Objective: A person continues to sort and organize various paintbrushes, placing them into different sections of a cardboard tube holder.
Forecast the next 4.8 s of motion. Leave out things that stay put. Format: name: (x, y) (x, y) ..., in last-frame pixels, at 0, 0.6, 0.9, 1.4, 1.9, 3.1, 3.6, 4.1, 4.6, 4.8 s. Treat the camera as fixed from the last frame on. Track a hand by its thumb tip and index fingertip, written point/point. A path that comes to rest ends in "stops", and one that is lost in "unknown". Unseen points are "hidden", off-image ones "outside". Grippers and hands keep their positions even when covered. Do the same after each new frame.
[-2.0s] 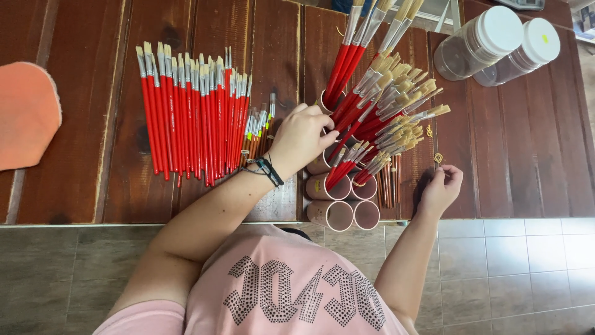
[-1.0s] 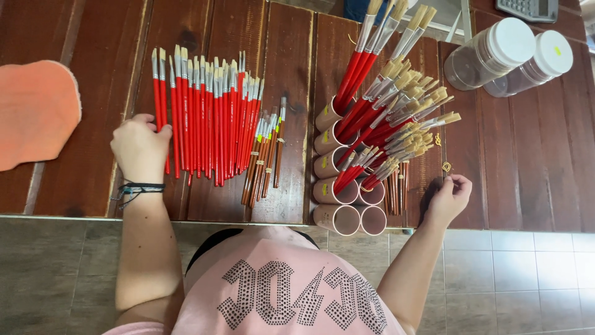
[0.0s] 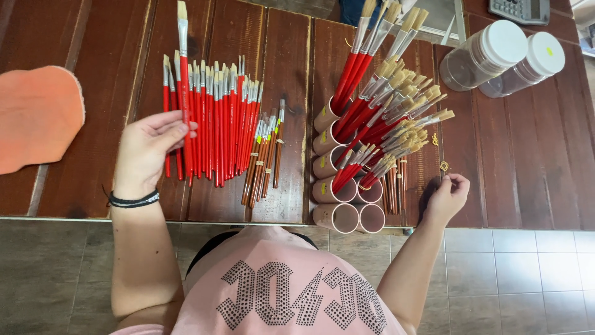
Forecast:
red-handled flat paintbrush: (186, 91) (376, 87) hidden hidden hidden hidden hidden hidden hidden hidden
red-handled flat paintbrush: (167, 107) (167, 107) (167, 107) (167, 107) (167, 107) (257, 70) (356, 90) hidden hidden hidden
left hand: (186, 125)/(183, 109) (344, 114)/(345, 100) (344, 118)/(351, 106) (356, 104)/(352, 93) (182, 107)/(171, 98) (264, 116)/(262, 96) (338, 125)/(338, 113) (343, 126)/(333, 125) (343, 130)/(335, 129) (303, 126)/(310, 127)

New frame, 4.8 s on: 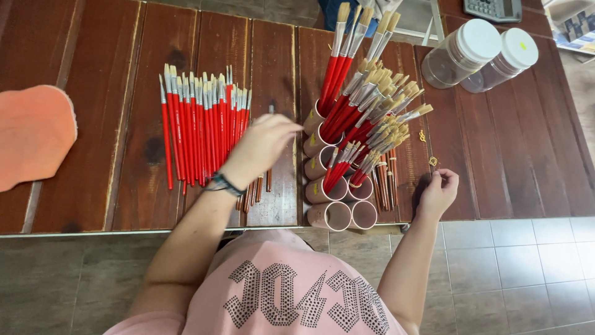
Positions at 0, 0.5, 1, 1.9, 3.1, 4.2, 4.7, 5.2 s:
red-handled flat paintbrush: (165, 132) (165, 132) (181, 122) (346, 108) hidden hidden hidden hidden
red-handled flat paintbrush: hidden (172, 115) (172, 115) (172, 115) (172, 115) (160, 129) (204, 84) (352, 107)
left hand: (293, 131)/(300, 132) (165, 146)/(156, 131) (183, 142)/(178, 126) (327, 130)/(327, 114) (188, 119)/(179, 107) (167, 149)/(161, 142) (218, 130)/(211, 111) (326, 133)/(327, 124)

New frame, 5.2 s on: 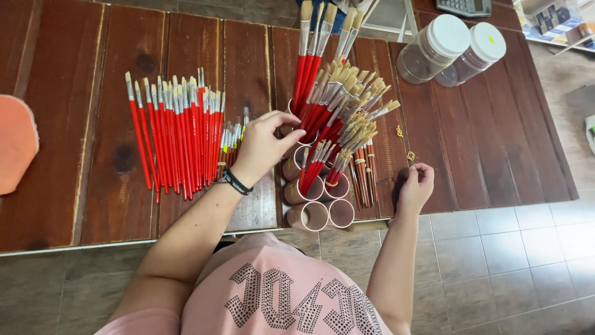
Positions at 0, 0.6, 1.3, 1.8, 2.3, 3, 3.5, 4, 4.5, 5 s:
red-handled flat paintbrush: (139, 131) (139, 131) (139, 131) (139, 131) (111, 125) (218, 73) (318, 103) hidden hidden hidden
left hand: (301, 132)/(300, 122) (323, 104)/(318, 105) (161, 137)/(160, 140) (141, 157)/(129, 152) (141, 152)/(136, 140) (250, 134)/(245, 116) (312, 133)/(306, 116) (327, 107)/(323, 105) (320, 128)/(312, 74) (322, 144)/(320, 100)

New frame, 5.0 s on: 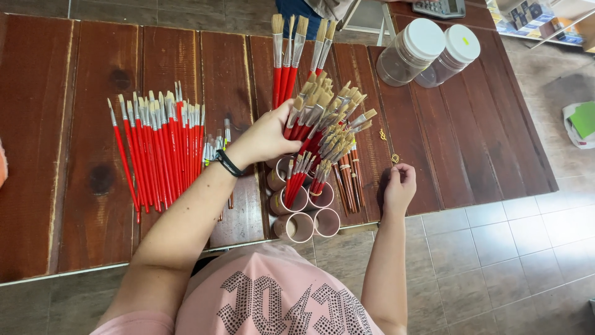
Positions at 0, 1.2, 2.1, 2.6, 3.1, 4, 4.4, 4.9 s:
slim red-handled paintbrush: (124, 157) (124, 157) (124, 157) (124, 157) (110, 151) (97, 136) (233, 151) (282, 145)
left hand: (301, 152)/(297, 108) (301, 145)/(301, 112) (269, 142)/(249, 87) (130, 199)/(123, 188) (127, 182)/(122, 182) (119, 178)/(118, 177) (264, 169)/(264, 159) (277, 171)/(277, 164)

